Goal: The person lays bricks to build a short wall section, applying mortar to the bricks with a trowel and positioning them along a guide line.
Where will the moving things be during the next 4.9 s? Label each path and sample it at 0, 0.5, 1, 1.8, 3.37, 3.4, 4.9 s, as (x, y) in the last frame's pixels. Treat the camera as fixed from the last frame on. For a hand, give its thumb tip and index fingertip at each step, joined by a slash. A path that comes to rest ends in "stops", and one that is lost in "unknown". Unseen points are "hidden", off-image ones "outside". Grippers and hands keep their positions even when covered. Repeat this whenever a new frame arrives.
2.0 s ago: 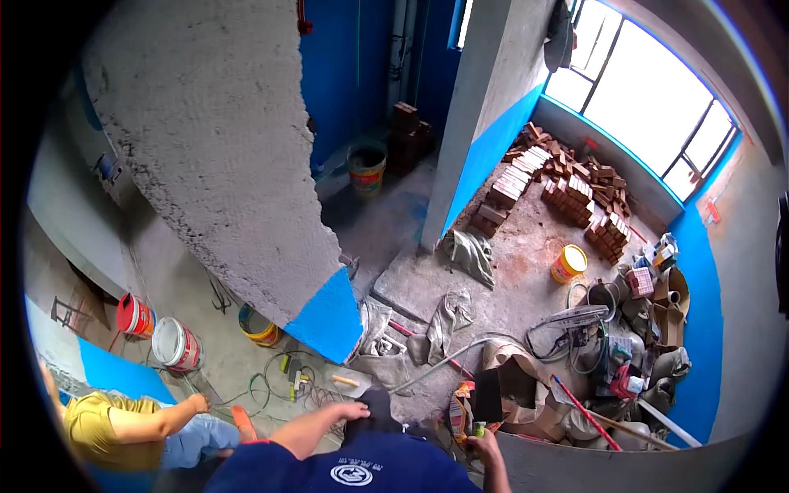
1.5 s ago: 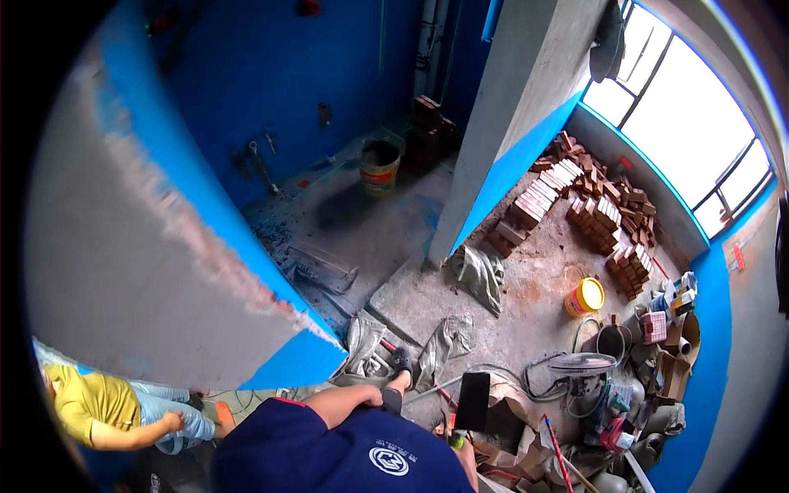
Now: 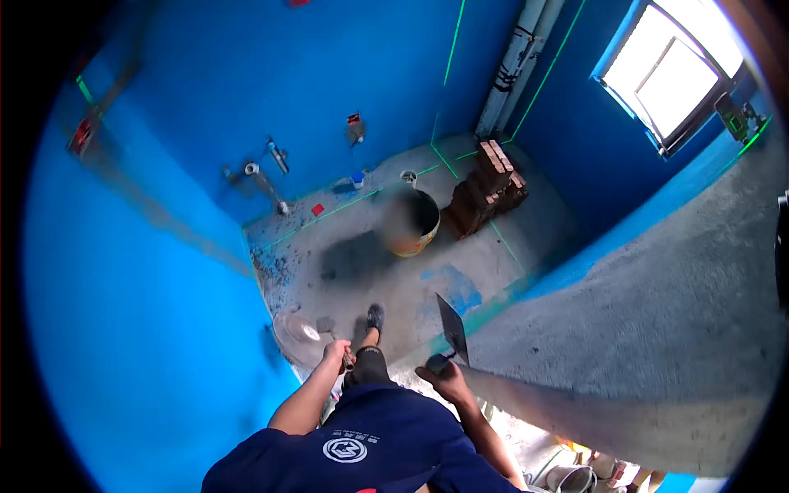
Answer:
rectangular trowel with yellow-green handle: (451, 332) (440, 278) (438, 303) (430, 267) (355, 179) (361, 179) (259, 243)
narrow steel brick cleaver trowel: (328, 328) (395, 262) (423, 294) (411, 273) (358, 167) (363, 167) (266, 232)
left hand: (348, 340)/(347, 349) (394, 280)/(387, 292) (430, 309)/(430, 319) (422, 284)/(420, 292) (345, 186)/(340, 184) (347, 179)/(343, 176) (246, 235)/(240, 231)
right hand: (419, 370)/(428, 371) (425, 283)/(418, 305) (417, 315)/(423, 325) (408, 284)/(421, 284) (427, 263)/(422, 263) (421, 265)/(415, 265) (436, 264)/(424, 265)

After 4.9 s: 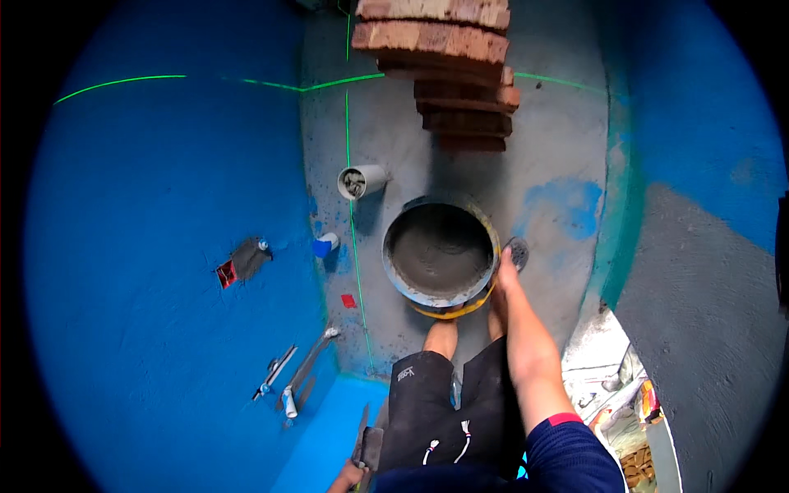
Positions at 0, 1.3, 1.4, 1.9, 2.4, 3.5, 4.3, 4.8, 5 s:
rectangular trowel with yellow-green handle: (374, 446) hidden hidden hidden (244, 204) (307, 203) (717, 416) (752, 258) (732, 235)
narrow steel brick cleaver trowel: (361, 431) hidden hidden hidden (222, 188) (281, 220) (696, 471) (747, 316) (724, 281)
yellow bucket of mortar: (440, 254) (466, 254) (470, 257) (560, 260) (629, 272) (644, 72) outside outside outside
left hand: (366, 466)/(358, 464) (375, 424)/(378, 430) (369, 424)/(373, 430) (351, 421)/(355, 423) (241, 237)/(235, 236) (312, 251)/(280, 252) (760, 378)/(756, 387) (779, 247)/(783, 245) (760, 248)/(767, 234)
right hand: (505, 247)/(492, 256) (488, 255)/(487, 272) (492, 257)/(491, 274) (571, 275)/(575, 290) (653, 313)/(658, 330) (701, 71)/(701, 79) outside outside outside

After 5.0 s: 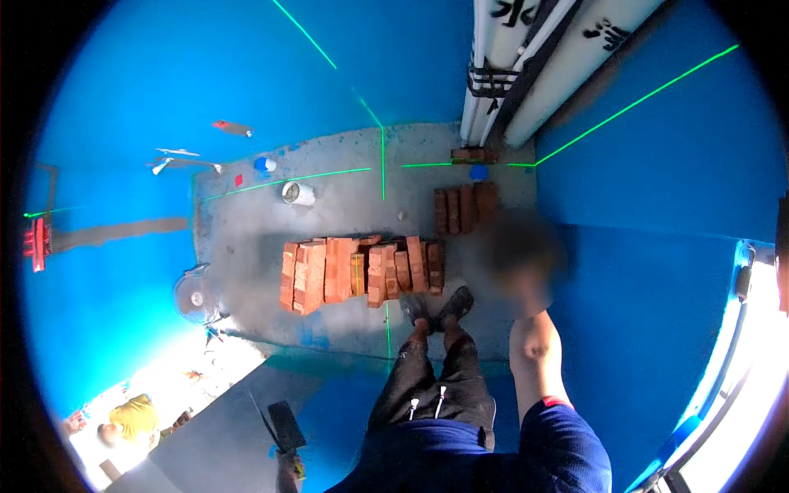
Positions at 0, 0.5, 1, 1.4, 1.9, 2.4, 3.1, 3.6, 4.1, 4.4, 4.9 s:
rectangular trowel with yellow-green handle: (286, 428) (266, 422) (259, 406) (232, 396) (226, 399) (270, 326) (210, 345) (199, 318) (164, 249) (176, 197) (237, 139)
narrow steel brick cleaver trowel: (263, 419) (248, 407) (237, 373) (209, 382) (206, 401) (254, 343) (187, 333) (219, 310) (178, 242) (205, 201) (245, 209)
yellow bucket of mortar: (520, 253) (508, 281) (512, 285) (507, 285) (519, 312) stops
left hand: (283, 447)/(291, 454) (264, 428)/(269, 436) (253, 406)/(255, 416) (235, 414)/(239, 423) (237, 423)/(233, 425) (293, 380)/(291, 373) (231, 394)/(214, 376) (209, 357)/(200, 342) (160, 266)/(166, 271) (172, 215)/(172, 207) (215, 152)/(221, 138)
right hand: (524, 266)/(521, 274) (516, 300)/(509, 300) (533, 297)/(527, 303) (533, 300)/(529, 309) (542, 319)/(536, 324) (516, 307)/(509, 305) (217, 403)/(235, 397) (202, 340)/(205, 353) (174, 254)/(169, 267) (199, 206)/(197, 212) (233, 209)/(227, 216)

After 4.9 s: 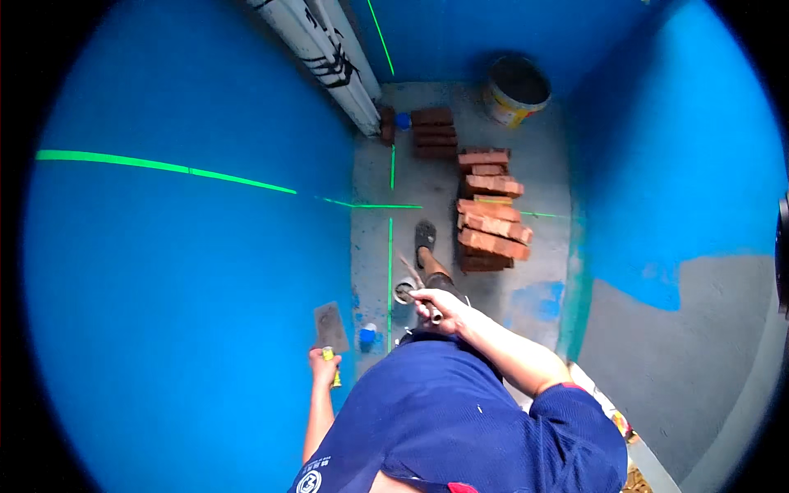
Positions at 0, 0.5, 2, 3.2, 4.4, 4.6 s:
rectangular trowel with yellow-green handle: (330, 330) (326, 227) (426, 149) (389, 171) (571, 316) (567, 320)
narrow steel brick cleaver trowel: (414, 276) (417, 208) hidden hidden (594, 292) (588, 290)
left hand: (339, 359)/(324, 350) (320, 252)/(309, 243) (427, 168)/(420, 166) (354, 218)/(363, 213) (523, 262)/(531, 235) (500, 244)/(512, 225)
right hand: (412, 295)/(419, 302) (416, 228)/(419, 238) (396, 289)/(393, 291) (428, 320)/(430, 315) (563, 336)/(568, 327) (561, 338)/(567, 331)

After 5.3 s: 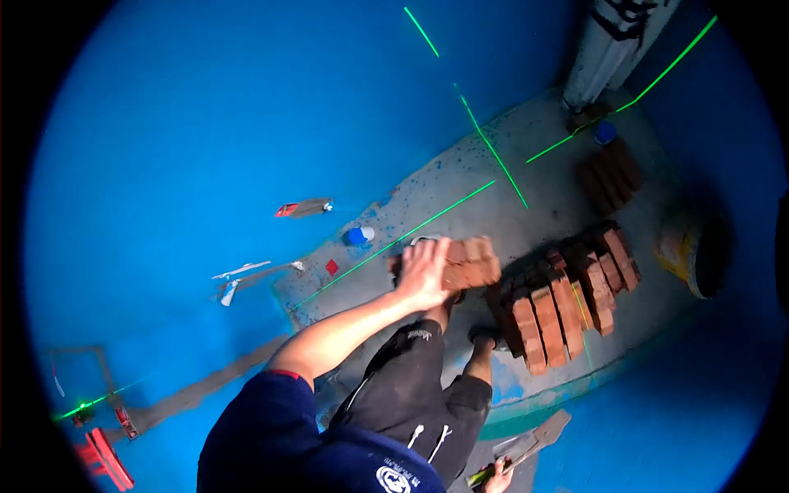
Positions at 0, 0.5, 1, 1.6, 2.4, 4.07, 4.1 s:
rectangular trowel with yellow-green handle: (512, 454) (487, 452) (497, 434) (483, 447) (471, 441) (483, 434) (483, 431)
narrow steel brick cleaver trowel: (546, 435) (517, 432) (519, 418) (510, 430) (487, 426) (501, 415) (500, 412)
pair of red bricks: (454, 264) (398, 190) (410, 189) stops
pair of red bricks: (539, 330) (539, 330) (552, 324) (565, 307) (454, 216) (424, 208) (424, 208)
red brick: hidden hidden hidden hidden (527, 379) (457, 237) (453, 237)
left hand: (447, 284)/(447, 240) (400, 202)/(384, 183) (543, 349)/(582, 328) (564, 318)/(586, 318) (449, 229)/(451, 195) (471, 247)/(465, 227) (469, 244)/(463, 224)
right hand: (499, 461)/(503, 457) (480, 457)/(484, 457) (483, 444)/(487, 441) (476, 451)/(481, 448) (455, 457)/(460, 453) (471, 447)/(475, 443) (473, 445)/(477, 441)

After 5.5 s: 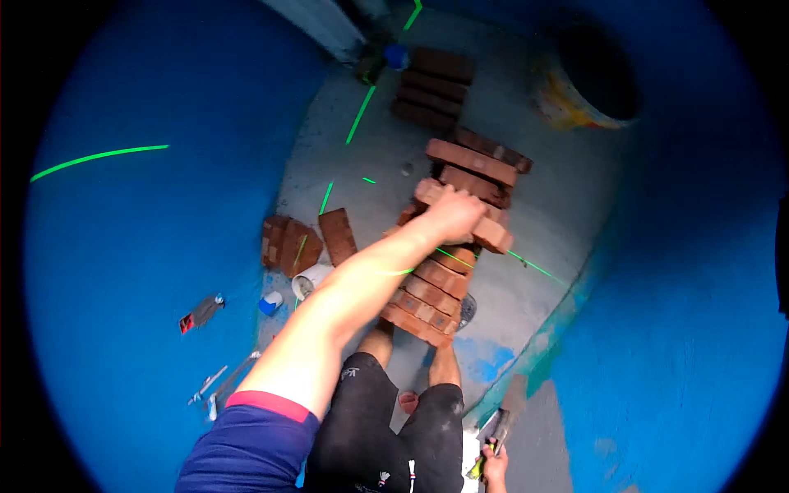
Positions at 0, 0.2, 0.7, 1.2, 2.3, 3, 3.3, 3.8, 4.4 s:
rectangular trowel with yellow-green handle: (491, 434) (497, 441) (493, 433) (516, 419) (542, 397) (545, 411) (549, 404) (540, 413) (536, 410)
narrow steel brick cleaver trowel: (513, 402) (520, 409) (509, 400) (532, 387) (556, 364) (565, 380) (570, 375) (557, 381) (555, 379)
red brick: (465, 214) (432, 198) (325, 253) (332, 249) stops
pair of red bricks: (435, 285) (435, 285) (435, 285) (435, 285) (437, 250) (610, 208) (625, 175) stops
red brick: (471, 161) (471, 161) (471, 161) (471, 161) (471, 161) (471, 161) (471, 161) (476, 146) (589, 174)
left hand: (470, 236)/(477, 212) (438, 215)/(437, 189) (325, 249)/(320, 248) (406, 288)/(401, 249) (424, 260)/(456, 235) (611, 241)/(584, 202) (528, 213)/(526, 157) (470, 178)/(486, 137) (588, 208)/(565, 161)
right hand: (485, 446)/(490, 440) (491, 454)/(496, 449) (488, 452)/(492, 446) (505, 439)/(510, 437) (534, 415)/(537, 409) (540, 427)/(543, 421) (547, 423)/(551, 416) (539, 432)/(543, 424) (534, 425)/(536, 419)

